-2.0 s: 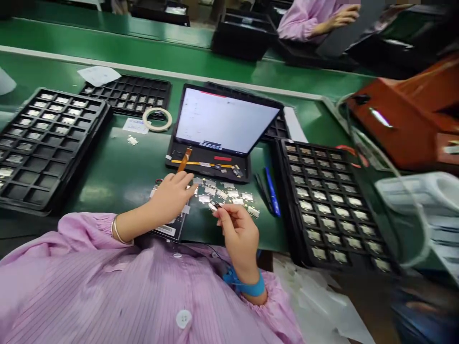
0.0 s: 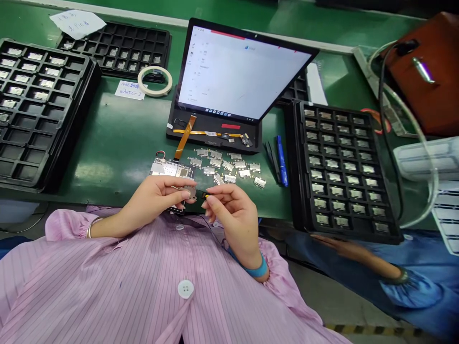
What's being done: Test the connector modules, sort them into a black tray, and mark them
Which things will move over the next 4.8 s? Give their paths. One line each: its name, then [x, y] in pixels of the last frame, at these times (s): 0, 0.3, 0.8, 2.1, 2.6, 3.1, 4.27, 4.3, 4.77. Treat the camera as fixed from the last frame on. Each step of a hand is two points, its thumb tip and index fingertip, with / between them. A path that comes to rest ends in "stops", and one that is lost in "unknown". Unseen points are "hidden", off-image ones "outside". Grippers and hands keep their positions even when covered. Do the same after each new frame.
small silver connector module: [191, 192] [190, 194] [193, 192] [203, 171] [210, 167] [204, 170] [201, 172] [202, 172] [209, 169]
thin black cable with plug: [206, 195] [203, 196] [199, 195] [203, 181] hidden hidden hidden hidden hidden
left hand: [191, 195]/[197, 184] [193, 196]/[196, 189] [195, 194]/[197, 192] [196, 182]/[203, 173] [198, 172]/[199, 170] [182, 182]/[190, 174] [182, 180]/[194, 172] [184, 179]/[196, 170] [198, 173]/[201, 174]
right hand: [208, 196]/[209, 193] [207, 196]/[207, 194] [204, 198]/[203, 196] [203, 186]/[203, 173] [214, 178]/[213, 171] [211, 173]/[208, 168] [207, 173]/[204, 169] [208, 173]/[204, 169] [206, 174]/[210, 162]

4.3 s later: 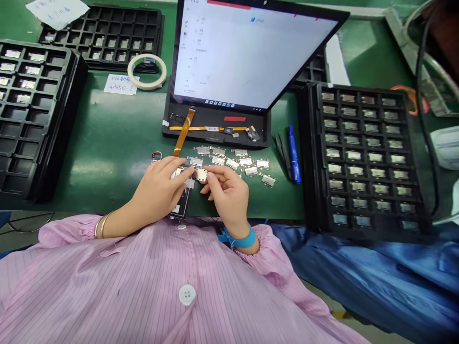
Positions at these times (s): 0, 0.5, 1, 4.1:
left hand: [183, 182]/[195, 171] [198, 175]/[202, 174] [196, 182]/[201, 159] [182, 195]/[187, 179]
right hand: [209, 174]/[205, 170] [207, 175]/[211, 161] [208, 175]/[213, 161] [209, 179]/[204, 175]

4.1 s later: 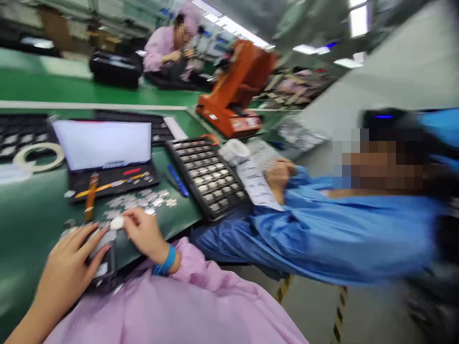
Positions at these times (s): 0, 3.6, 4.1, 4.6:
right hand: [126, 218]/[122, 217] [196, 205]/[187, 190] [120, 231]/[112, 225] [119, 225]/[111, 216]

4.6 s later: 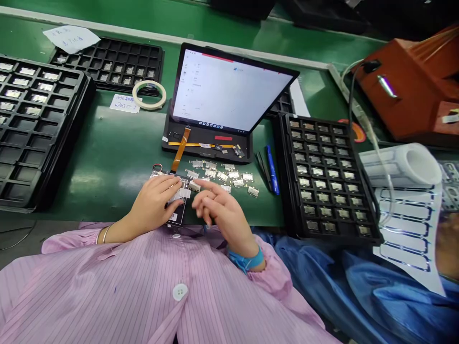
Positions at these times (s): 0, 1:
small silver connector module: [186, 193] [195, 214]
left hand: [181, 199]/[185, 184] [197, 214]/[199, 218]
right hand: [202, 194]/[193, 181] [204, 215]/[204, 221]

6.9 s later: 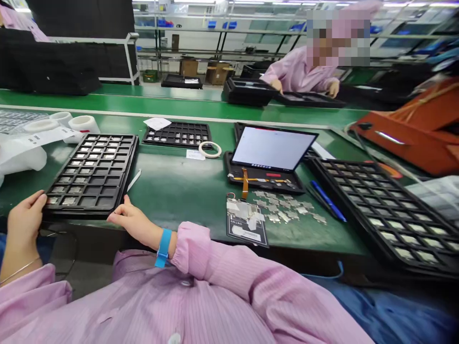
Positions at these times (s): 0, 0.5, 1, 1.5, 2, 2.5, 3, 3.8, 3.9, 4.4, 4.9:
black test board with orange flex cable: [246, 223] [246, 223] [252, 229] [240, 229] [229, 229] [220, 228] [215, 226] [213, 225] [212, 225] [204, 226] [204, 225]
tablet on black stand: [270, 158] [270, 158] [277, 160] [266, 159] [246, 156] [232, 154] [235, 154] [235, 154] [235, 154] [235, 154] [228, 153]
black compartment tray of modules: [93, 173] [116, 172] stops
right hand: [102, 218]/[115, 224] [253, 250]/[254, 260] [308, 186]/[316, 194] [288, 187]/[290, 191] [272, 185]/[274, 189] [257, 182]/[263, 186] [290, 188]/[302, 193] [232, 280]/[229, 283] [228, 279]/[227, 283] [240, 274]/[245, 276] [248, 175]/[254, 181]

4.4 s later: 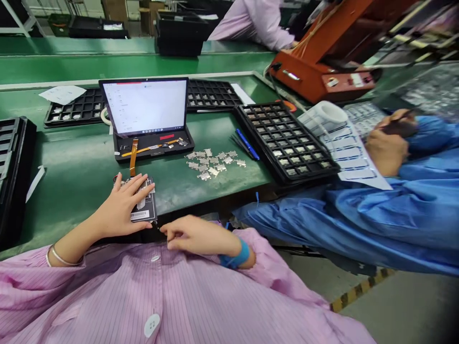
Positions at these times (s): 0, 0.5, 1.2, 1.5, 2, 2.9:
thin black cable with plug: [157, 227] hidden hidden hidden [133, 229] [119, 243]
black test board with orange flex cable: [139, 203] [126, 203] [93, 214] [79, 217] [80, 217] [79, 229]
tablet on black stand: [148, 117] [142, 115] [90, 126] stops
left hand: [152, 223]/[155, 185] [150, 226]/[153, 185] [125, 237]/[130, 192] [118, 238]/[113, 193] [89, 231]/[84, 227] [86, 221]/[90, 205]
right hand: [168, 238]/[173, 238] [170, 136]/[179, 140] [127, 146]/[139, 147] [121, 153]/[134, 157] [134, 227]/[146, 232] [121, 259]/[127, 262]

